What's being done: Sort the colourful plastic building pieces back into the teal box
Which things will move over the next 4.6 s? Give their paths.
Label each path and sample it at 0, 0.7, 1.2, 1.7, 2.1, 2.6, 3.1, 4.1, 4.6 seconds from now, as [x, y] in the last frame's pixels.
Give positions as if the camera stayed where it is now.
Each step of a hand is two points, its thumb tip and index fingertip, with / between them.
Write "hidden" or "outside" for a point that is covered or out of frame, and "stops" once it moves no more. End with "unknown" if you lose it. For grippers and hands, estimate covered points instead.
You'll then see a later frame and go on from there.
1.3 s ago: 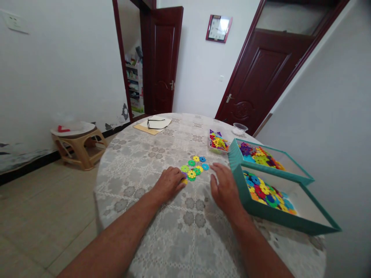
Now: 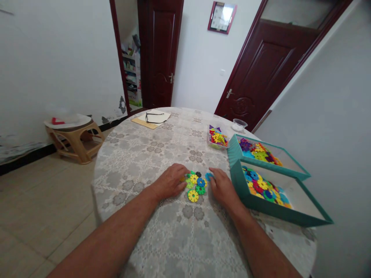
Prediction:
light blue flower disc: [209, 177] [203, 178] [208, 176] [203, 181] [198, 185] hidden hidden [209, 173] hidden
purple flower disc: hidden [177, 177] [180, 175] [185, 178] [188, 182] [194, 182] [193, 181] [217, 171] hidden
left hand: [184, 183]/[190, 176] [180, 180]/[182, 174] [182, 180]/[185, 178] [182, 182]/[188, 179] [184, 184]/[189, 183] [189, 184]/[192, 179] [190, 184]/[193, 179] [187, 176]/[188, 172] [185, 186]/[188, 178]
right hand: [211, 178]/[206, 170] [210, 181]/[206, 175] [207, 178]/[206, 177] [200, 189]/[199, 182] [199, 189]/[199, 184] [195, 188]/[192, 182] [195, 185]/[194, 187] [216, 172]/[215, 173] [229, 175]/[227, 171]

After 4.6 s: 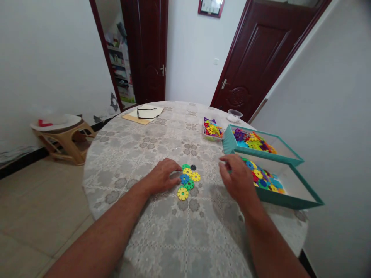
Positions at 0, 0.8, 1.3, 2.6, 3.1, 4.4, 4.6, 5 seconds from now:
yellow flower disc: [183, 193] [187, 187] [185, 186] [190, 177] [250, 155] hidden hidden hidden
yellow flower disc: [196, 177] [196, 177] [196, 177] [196, 177] [196, 177] [205, 174] [207, 177] [206, 183]
left hand: [179, 180]/[182, 172] [187, 188]/[188, 176] [181, 185]/[187, 179] [188, 180]/[187, 175] [186, 183]/[188, 174] [190, 189]/[190, 177] stops
right hand: [223, 166]/[220, 162] [194, 184]/[192, 182] [190, 193]/[189, 183] [191, 180]/[191, 181] [250, 157]/[251, 157] [204, 177]/[204, 176] [204, 181]/[203, 179] [204, 186]/[202, 184]

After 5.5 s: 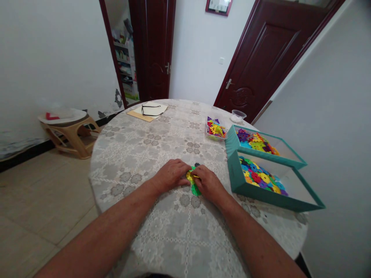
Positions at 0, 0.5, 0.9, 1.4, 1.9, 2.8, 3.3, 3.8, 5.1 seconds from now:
yellow flower disc: [195, 177] [195, 178] [198, 169] hidden hidden hidden hidden hidden hidden
yellow flower disc: [190, 177] [191, 179] [198, 168] hidden hidden hidden hidden hidden hidden
green flower disc: [195, 190] [195, 190] [195, 190] [195, 190] [196, 190] [194, 187] [194, 188] [194, 185] [196, 172]
lime flower disc: hidden hidden [194, 180] [194, 180] [194, 180] [194, 180] [194, 181] [192, 182] [195, 172]
left hand: [193, 186]/[190, 173] [191, 178]/[187, 175] [190, 173]/[189, 170] [191, 185]/[197, 173] [193, 186]/[197, 175] [190, 183]/[195, 174] [191, 184]/[195, 175] [192, 192]/[195, 174] [187, 183]/[194, 171]
right hand: [195, 177]/[190, 178] [194, 179]/[189, 179] [199, 171]/[196, 173] [255, 157]/[255, 150] [196, 196]/[197, 188] [197, 184]/[198, 182] [196, 185]/[197, 182] [195, 188]/[194, 184] [196, 175]/[195, 169]

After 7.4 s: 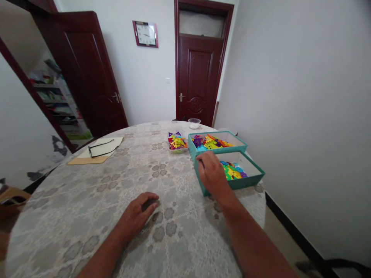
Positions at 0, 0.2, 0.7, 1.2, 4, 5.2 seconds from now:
light teal box: [217, 144] [217, 144] [217, 144] [217, 144] hidden [142, 247]
pile of square building pieces: [210, 142] [210, 142] [210, 142] [210, 142] hidden [108, 213]
small black disc: [198, 159] [221, 160] hidden hidden hidden hidden
right hand: [201, 162]/[196, 162] [219, 157]/[215, 154] [234, 161]/[231, 159] [245, 146]/[246, 148] unknown

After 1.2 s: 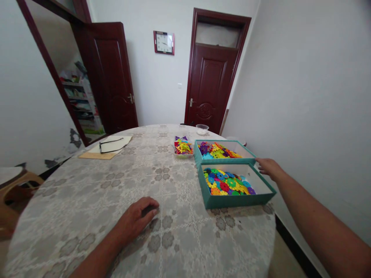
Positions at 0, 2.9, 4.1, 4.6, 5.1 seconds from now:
light teal box: [224, 152] hidden [136, 255] [142, 206] [136, 202]
pile of square building pieces: [218, 151] hidden [108, 213] hidden hidden

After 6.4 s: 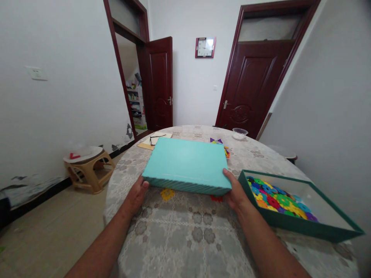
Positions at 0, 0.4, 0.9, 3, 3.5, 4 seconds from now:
light teal box: [187, 165] [188, 160] [194, 157] hidden hidden hidden
pile of square building pieces: [188, 195] [188, 195] [188, 195] [188, 195] [192, 187] [195, 178]
left hand: [149, 179]/[153, 169] [156, 178]/[152, 167] [163, 184]/[155, 170] [196, 162]/[191, 157] unknown
right hand: [223, 170]/[217, 170] [224, 167]/[218, 165] [228, 163]/[223, 159] unknown

